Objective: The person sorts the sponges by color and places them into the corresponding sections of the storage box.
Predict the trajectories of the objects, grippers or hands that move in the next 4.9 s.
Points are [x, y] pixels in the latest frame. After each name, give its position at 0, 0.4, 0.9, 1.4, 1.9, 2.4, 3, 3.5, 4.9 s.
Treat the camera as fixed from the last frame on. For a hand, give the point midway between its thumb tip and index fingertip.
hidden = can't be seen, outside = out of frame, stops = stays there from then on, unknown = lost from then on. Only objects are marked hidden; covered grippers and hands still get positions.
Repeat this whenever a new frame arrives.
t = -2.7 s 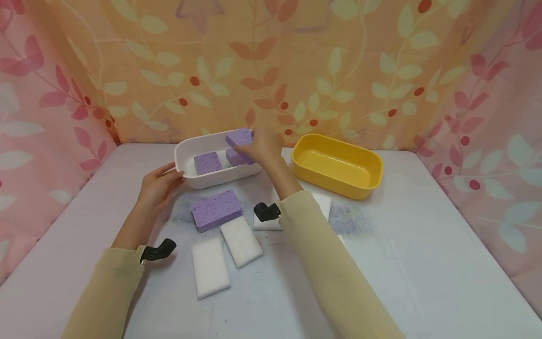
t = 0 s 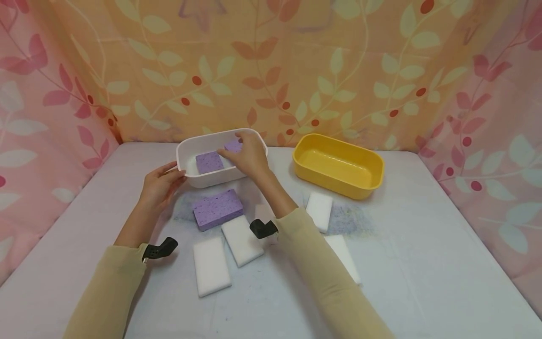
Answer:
purple sponge: [218, 209] [218, 209] [218, 209] [218, 209] [218, 209] [218, 209] [218, 210] [219, 209] [220, 192]
right hand: [224, 142] [225, 148] [222, 156] [220, 169] [215, 187] [217, 200] [221, 206] [222, 205] [226, 191]

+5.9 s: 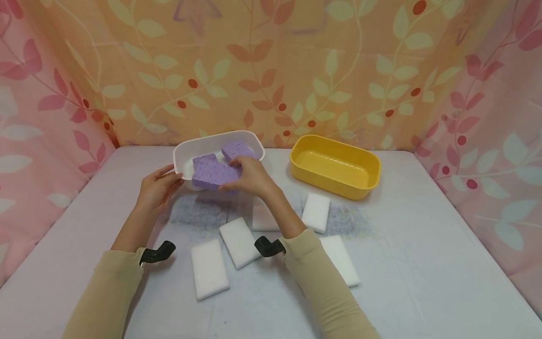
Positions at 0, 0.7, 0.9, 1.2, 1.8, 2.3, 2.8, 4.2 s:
purple sponge: [217, 175] [211, 163] [208, 158] [208, 156] [204, 152] [203, 153] [203, 158] [205, 161]
right hand: [223, 177] [217, 165] [214, 160] [212, 160] [207, 156] [205, 156] [205, 155] [219, 151]

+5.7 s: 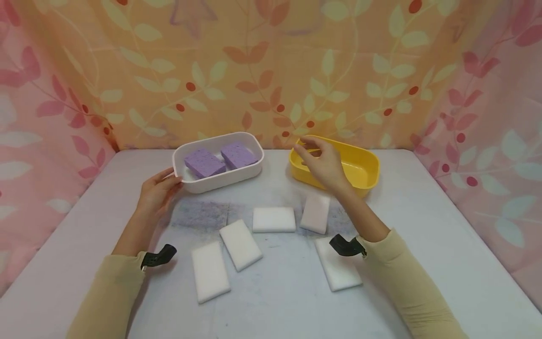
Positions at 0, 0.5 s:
right hand: [296, 143] [327, 148]

